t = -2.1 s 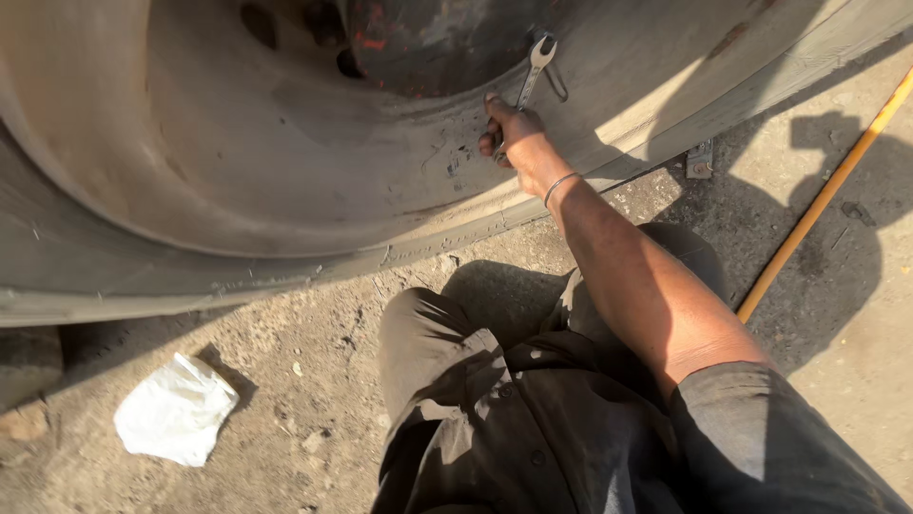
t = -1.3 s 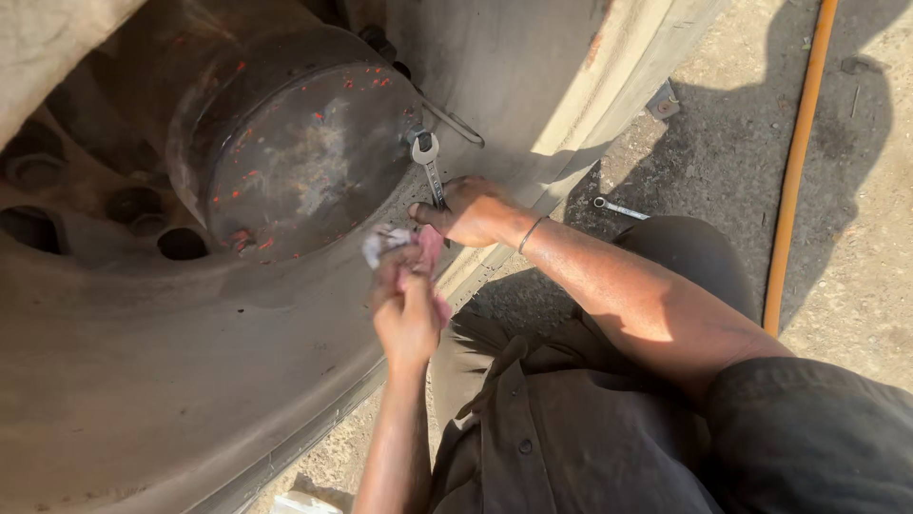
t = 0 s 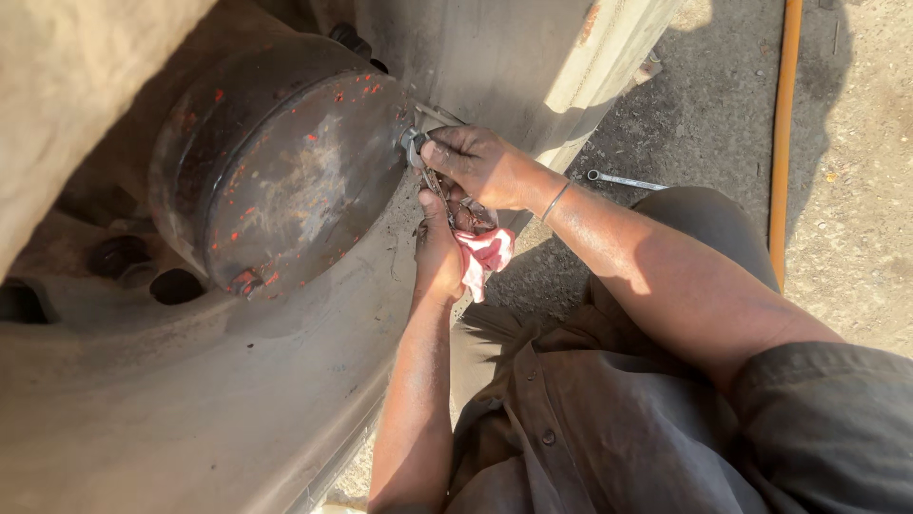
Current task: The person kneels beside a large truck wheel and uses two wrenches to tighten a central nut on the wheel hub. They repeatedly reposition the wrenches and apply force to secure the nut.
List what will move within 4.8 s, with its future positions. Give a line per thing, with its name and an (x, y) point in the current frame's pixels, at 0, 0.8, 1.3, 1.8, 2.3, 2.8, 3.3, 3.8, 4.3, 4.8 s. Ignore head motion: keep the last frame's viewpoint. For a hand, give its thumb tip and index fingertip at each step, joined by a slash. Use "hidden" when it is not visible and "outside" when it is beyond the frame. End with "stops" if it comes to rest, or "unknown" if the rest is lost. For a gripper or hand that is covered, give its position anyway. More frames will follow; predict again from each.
silver open-end wrench: (441, 198) (427, 202) (454, 192) (452, 190) (451, 175) (423, 202) (446, 193) (450, 184) (455, 192) (436, 182)
pink and white rag: (482, 254) (455, 300) (488, 253) (487, 250) (477, 238) (441, 320) (476, 273) (474, 261) (474, 320) (471, 273)
silver hex hub bolt: (414, 141) (424, 137) (430, 135) (430, 139) (431, 120) (440, 135) (436, 132) (444, 139) (473, 124) (436, 114)
left hand: (424, 198)/(465, 206) (431, 229)/(448, 253) (468, 201)/(481, 208) (472, 198)/(477, 204) (431, 161)/(463, 167) (431, 227)/(438, 241) (455, 201)/(473, 208) (435, 193)/(462, 169) (456, 206)/(449, 231) (434, 204)/(455, 225)
right hand: (423, 149)/(419, 169) (438, 146)/(417, 176) (452, 148)/(445, 173) (446, 146)/(438, 171) (447, 138)/(430, 175) (445, 163)/(404, 211) (458, 157)/(445, 182) (459, 155)/(448, 193) (463, 134)/(445, 166) (451, 136)/(435, 185)

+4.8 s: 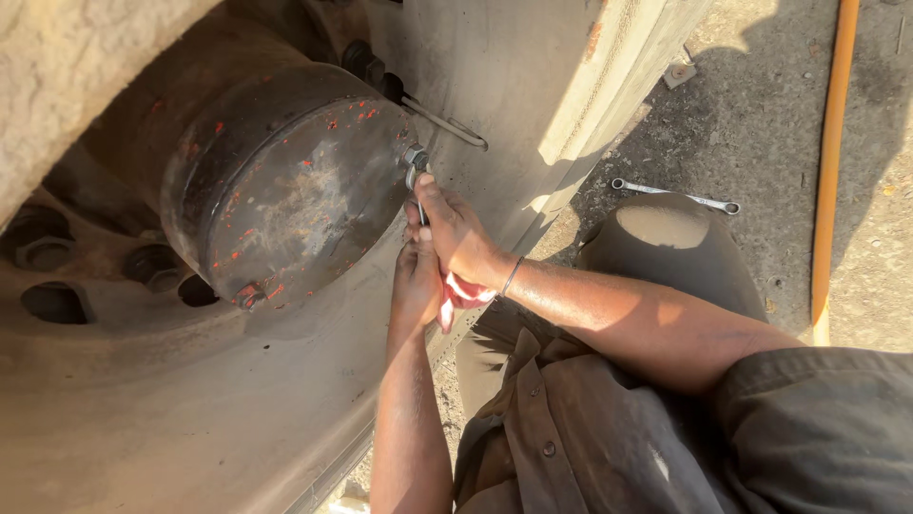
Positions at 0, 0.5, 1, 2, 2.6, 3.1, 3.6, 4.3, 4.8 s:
silver open-end wrench: (422, 214) (428, 207) (432, 218) (430, 211) (439, 197) (421, 256) (439, 216) (448, 208) (432, 243)
pink and white rag: (459, 296) (460, 276) (456, 283) (464, 274) (467, 290) (442, 353) (470, 282) (473, 290) (447, 332)
silver hex hub bolt: (415, 157) (417, 162) (420, 175) (413, 169) (434, 153) (425, 191) (425, 181) (441, 167) (442, 181)
left hand: (424, 233)/(446, 251) (420, 212)/(449, 200) (430, 212)/(457, 245) (424, 220)/(451, 234) (439, 218)/(456, 245) (422, 278)/(436, 303) (434, 227)/(462, 236) (447, 218)/(466, 252) (433, 267)/(444, 292)
right hand: (428, 177)/(418, 219) (428, 171)/(421, 205) (442, 214)/(426, 232) (437, 195)/(423, 218) (434, 215)/(432, 234) (397, 263)/(394, 298) (436, 215)/(431, 222) (435, 219)/(426, 233) (409, 250)/(411, 283)

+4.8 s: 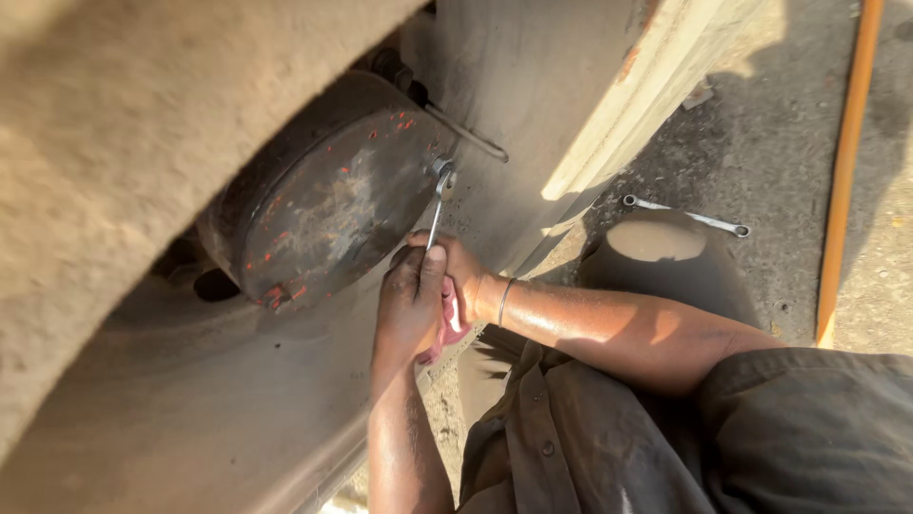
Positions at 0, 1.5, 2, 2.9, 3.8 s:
silver open-end wrench: (434, 231) (444, 170) (418, 171) (440, 215) (451, 194)
pink and white rag: (449, 320) (468, 230) (420, 282) (471, 304) (475, 259)
silver hex hub bolt: (444, 168) (431, 131) (425, 117) (440, 153) (442, 156)
left hand: (435, 255)/(446, 280) (468, 163)/(473, 169) (435, 185)/(436, 189) (444, 233)/(468, 241) (475, 194)/(480, 190)
right hand: (410, 239)/(413, 271) (440, 174)/(441, 171) (403, 199)/(400, 196) (451, 218)/(436, 232) (448, 197)/(450, 196)

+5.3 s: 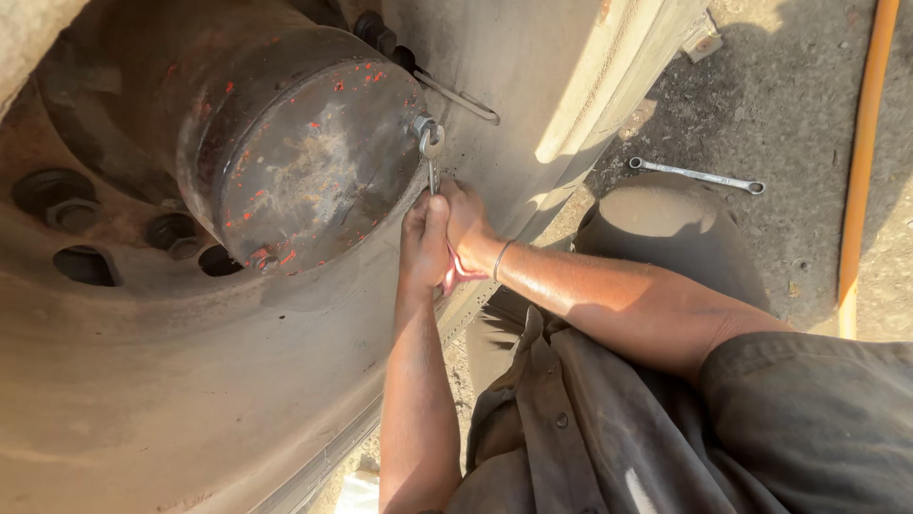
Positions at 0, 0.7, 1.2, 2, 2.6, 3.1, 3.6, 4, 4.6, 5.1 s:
silver open-end wrench: (432, 180) (440, 171) (439, 172) (446, 173) (442, 164) (428, 158) (448, 178) (461, 159) (459, 173) (461, 164)
pink and white rag: (456, 271) (460, 237) (469, 243) (463, 263) (449, 275) (435, 281) (461, 285) (486, 240) (479, 232) (489, 228)
silver hex hub bolt: (425, 128) (425, 133) (426, 140) (443, 128) (447, 108) (435, 105) (454, 113) (440, 129) (439, 143) (440, 141)
left hand: (439, 198)/(459, 201) (417, 169)/(448, 151) (445, 181)/(466, 175) (469, 179)/(470, 177) (465, 190)/(462, 184) (455, 192)/(443, 190) (469, 208)/(462, 210) (450, 173)/(471, 160) (436, 168)/(463, 145) (443, 165)/(467, 143)
right hand: (436, 188)/(432, 194) (446, 150)/(432, 161) (447, 160)/(435, 174) (429, 195)/(437, 181) (420, 214)/(429, 190) (410, 205)/(417, 200) (440, 189)/(435, 209) (474, 149)/(460, 158) (474, 141)/(469, 157) (481, 122)/(476, 133)

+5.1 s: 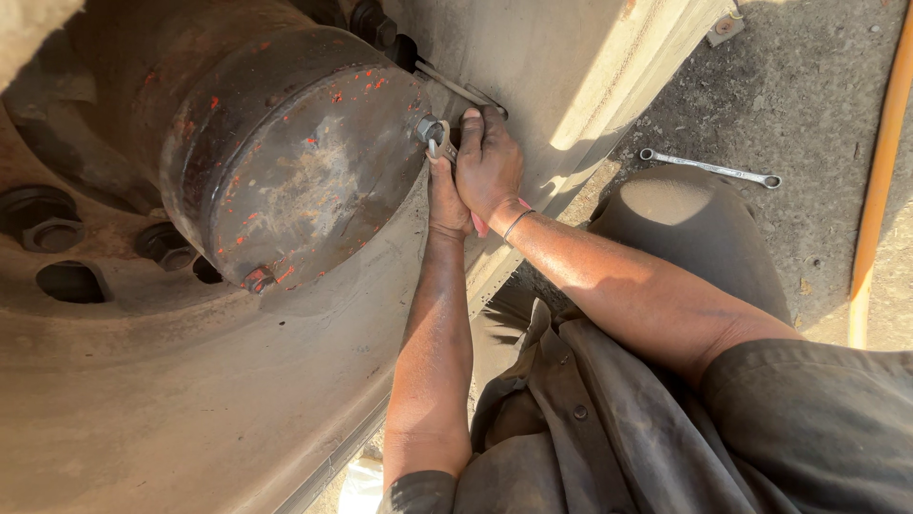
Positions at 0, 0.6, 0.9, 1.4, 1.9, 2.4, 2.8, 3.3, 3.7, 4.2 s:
silver open-end wrench: (451, 156) (452, 156) (456, 155) (460, 148) (474, 157) (455, 132) (432, 171) (429, 199) (437, 202) (456, 181)
pink and white rag: (481, 224) (501, 221) (479, 238) (491, 234) (501, 206) (471, 245) (447, 295) (437, 325) (474, 297) (489, 260)
silver hex hub bolt: (429, 130) (436, 140) (440, 141) (442, 130) (447, 118) (453, 77) (433, 112) (441, 141) stops
left hand: (432, 156)/(461, 131) (449, 135)/(473, 129) (468, 139)/(482, 136) (462, 153)/(481, 147) (465, 128)/(489, 130) (442, 156)/(466, 181) (430, 195)/(447, 216) (429, 220)/(444, 255) (433, 221)/(466, 220) (447, 194)/(482, 185)
right hand: (472, 113)/(467, 123) (467, 124)/(464, 125) (469, 120)/(461, 134) (469, 107)/(461, 116) (469, 124)/(460, 125) (450, 150)/(435, 162) (425, 181)/(407, 199) (414, 205)/(397, 219) (450, 201)/(434, 216) (466, 173)/(453, 189)

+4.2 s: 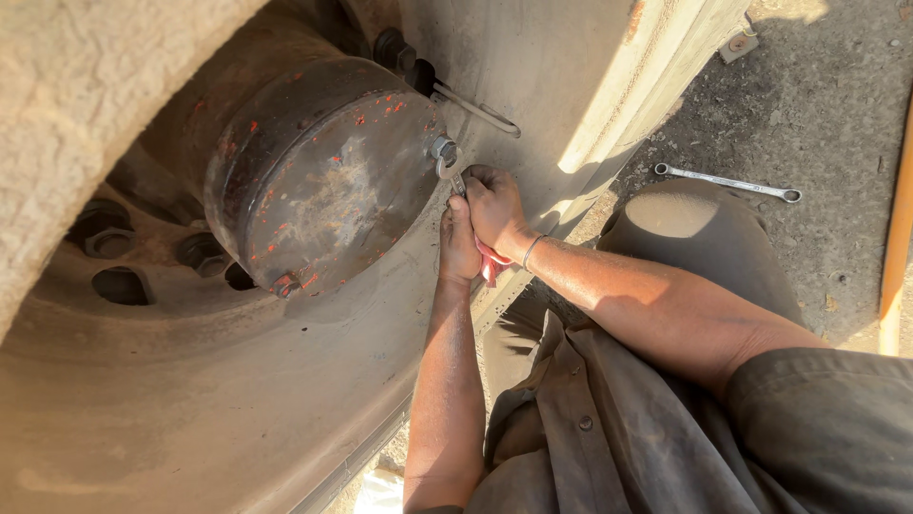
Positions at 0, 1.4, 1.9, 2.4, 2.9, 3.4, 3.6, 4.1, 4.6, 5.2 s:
silver open-end wrench: (459, 188) (444, 189) (453, 193) (460, 188) (464, 183) (459, 163) (462, 153) (468, 149) (468, 143) (455, 224)
pink and white rag: (491, 261) (440, 319) (475, 287) (489, 263) (489, 253) (479, 242) (478, 238) (472, 246) (474, 246) (489, 301)
silver hex hub bolt: (444, 148) (451, 138) (452, 132) (448, 162) (452, 153) (446, 134) (450, 122) (464, 110) (467, 100) (403, 144)
left hand: (451, 200)/(485, 193) (435, 211)/(443, 213) (445, 207)/(472, 221) (443, 191)/(472, 174) (454, 180)/(479, 178) (449, 159)/(479, 156) (451, 156)/(481, 152) (452, 159)/(474, 154) (453, 161)/(476, 173) (438, 223)/(471, 233)
right hand: (468, 181)/(457, 195) (426, 211)/(417, 223) (461, 197)/(441, 209) (470, 174)/(459, 185) (468, 165)/(457, 163) (461, 153)/(460, 153) (464, 152)/(463, 153) (456, 158)/(465, 163) (455, 164)/(458, 168) (451, 203)/(441, 217)

